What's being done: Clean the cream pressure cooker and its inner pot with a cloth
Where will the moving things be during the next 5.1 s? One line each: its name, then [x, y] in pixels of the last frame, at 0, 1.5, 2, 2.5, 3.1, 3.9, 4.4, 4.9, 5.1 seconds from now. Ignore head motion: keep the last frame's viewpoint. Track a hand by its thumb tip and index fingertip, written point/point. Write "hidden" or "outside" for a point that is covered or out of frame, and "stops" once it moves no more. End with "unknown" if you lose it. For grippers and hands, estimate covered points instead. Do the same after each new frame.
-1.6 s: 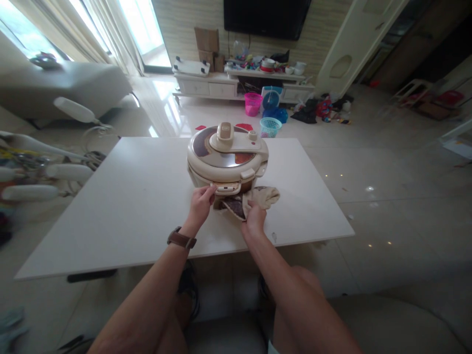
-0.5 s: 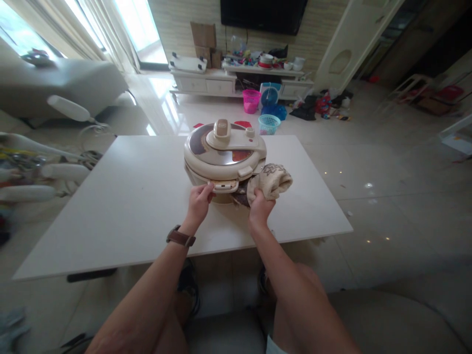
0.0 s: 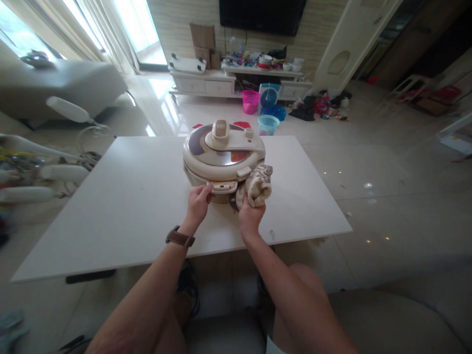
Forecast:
cream pressure cooker: [223, 158] [219, 158] [215, 159] [196, 163] [188, 161] [186, 181] [188, 178] [202, 165] [205, 160]
beige cloth with brown pattern: [254, 188] [271, 176] [274, 175] [271, 176] [267, 177] [264, 178] [264, 178] [268, 180] [269, 179]
left hand: [212, 184]/[210, 201] [238, 186]/[241, 194] [227, 189]/[229, 198] [167, 182]/[168, 192] [214, 184]/[219, 189] [163, 208]/[158, 191] [171, 207]/[163, 183] [188, 189]/[178, 167] [192, 182]/[180, 163]
right hand: [245, 191]/[247, 189] [263, 179]/[268, 174] [267, 179]/[273, 174] unknown

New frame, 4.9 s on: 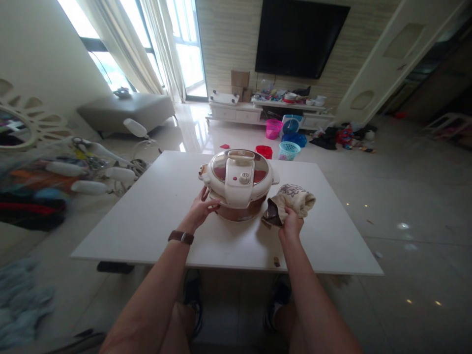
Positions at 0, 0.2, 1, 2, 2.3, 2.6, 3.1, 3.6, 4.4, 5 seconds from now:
beige cloth with brown pattern: [290, 203] [291, 201] [262, 207] [185, 187] [157, 180] [235, 179] [216, 172] [232, 178] [231, 214] [224, 213]
left hand: [221, 201]/[213, 181] [224, 195]/[215, 178] [247, 217]/[254, 211] unknown
right hand: [283, 207]/[290, 202] [284, 206]/[291, 202] [275, 212]/[274, 199] [283, 200]/[272, 192] [283, 200]/[273, 196] [278, 202]/[269, 200] [283, 200]/[276, 199] stops

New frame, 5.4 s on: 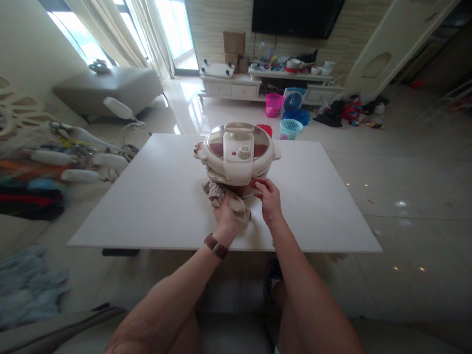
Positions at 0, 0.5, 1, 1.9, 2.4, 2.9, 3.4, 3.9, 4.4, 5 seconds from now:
beige cloth with brown pattern: [223, 199] [215, 191] [216, 191] [212, 185] [229, 194] [208, 181] [229, 194] [210, 185] [226, 196] [214, 191]
left hand: [226, 193]/[223, 190] [222, 187]/[218, 184] [223, 187]/[220, 185] [220, 183]/[217, 180] [241, 194]/[238, 191] [219, 183]/[213, 178] [244, 197]/[240, 193] [221, 186]/[217, 182] [238, 196]/[236, 194] [223, 189]/[219, 185]
right hand: [255, 181]/[254, 180] [251, 187]/[247, 179] [250, 186]/[246, 180] [241, 195]/[240, 176] [247, 188]/[244, 178] stops

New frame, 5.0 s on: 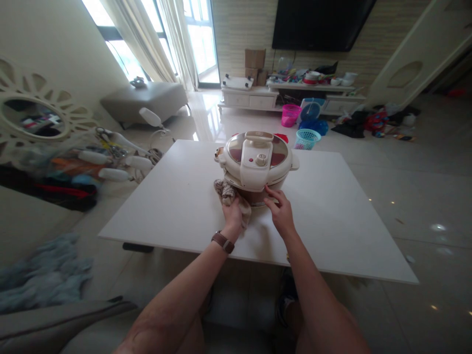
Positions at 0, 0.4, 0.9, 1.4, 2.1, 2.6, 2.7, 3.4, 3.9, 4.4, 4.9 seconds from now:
beige cloth with brown pattern: [231, 198] [231, 196] [235, 197] [228, 192] [246, 203] [239, 202] [237, 201] [231, 198] stops
left hand: [239, 196]/[236, 192] [241, 196]/[238, 193] [245, 197]/[243, 195] [239, 193]/[236, 190] [259, 205]/[256, 203] [250, 201]/[246, 199] [246, 200]/[242, 197] [239, 196]/[235, 192] stops

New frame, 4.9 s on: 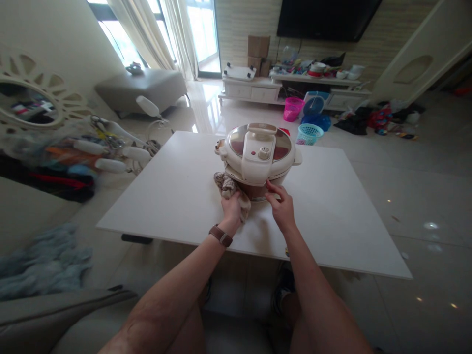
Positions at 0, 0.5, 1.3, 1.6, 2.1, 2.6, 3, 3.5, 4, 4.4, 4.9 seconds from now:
beige cloth with brown pattern: [232, 192] [238, 195] [244, 197] [239, 195] stops
left hand: [240, 191]/[236, 187] [250, 196]/[247, 193] [256, 199]/[253, 197] [251, 197]/[247, 193] [245, 195]/[241, 191] stops

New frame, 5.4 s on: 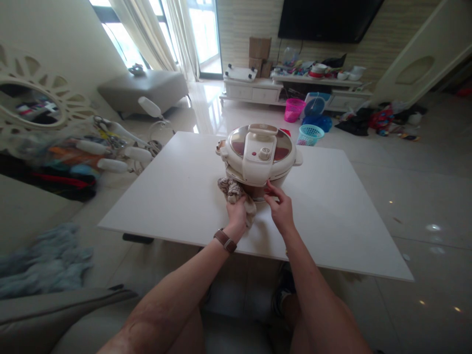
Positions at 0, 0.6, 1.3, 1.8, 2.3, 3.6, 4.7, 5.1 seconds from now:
beige cloth with brown pattern: [236, 196] [236, 196] [236, 196] [235, 195] [229, 187] [272, 217] [255, 147] [278, 149]
left hand: [245, 195]/[243, 192] [245, 195]/[242, 192] [245, 195]/[242, 192] [244, 195]/[241, 192] [239, 190]/[237, 185] [268, 205]/[267, 201] [243, 195]/[245, 193] [241, 195]/[244, 193]
right hand: [264, 195]/[264, 181] [264, 195]/[264, 181] [264, 195]/[264, 181] [264, 195]/[264, 181] [264, 195]/[264, 181] [291, 195]/[275, 206] [262, 160]/[258, 146] [287, 160]/[282, 156]

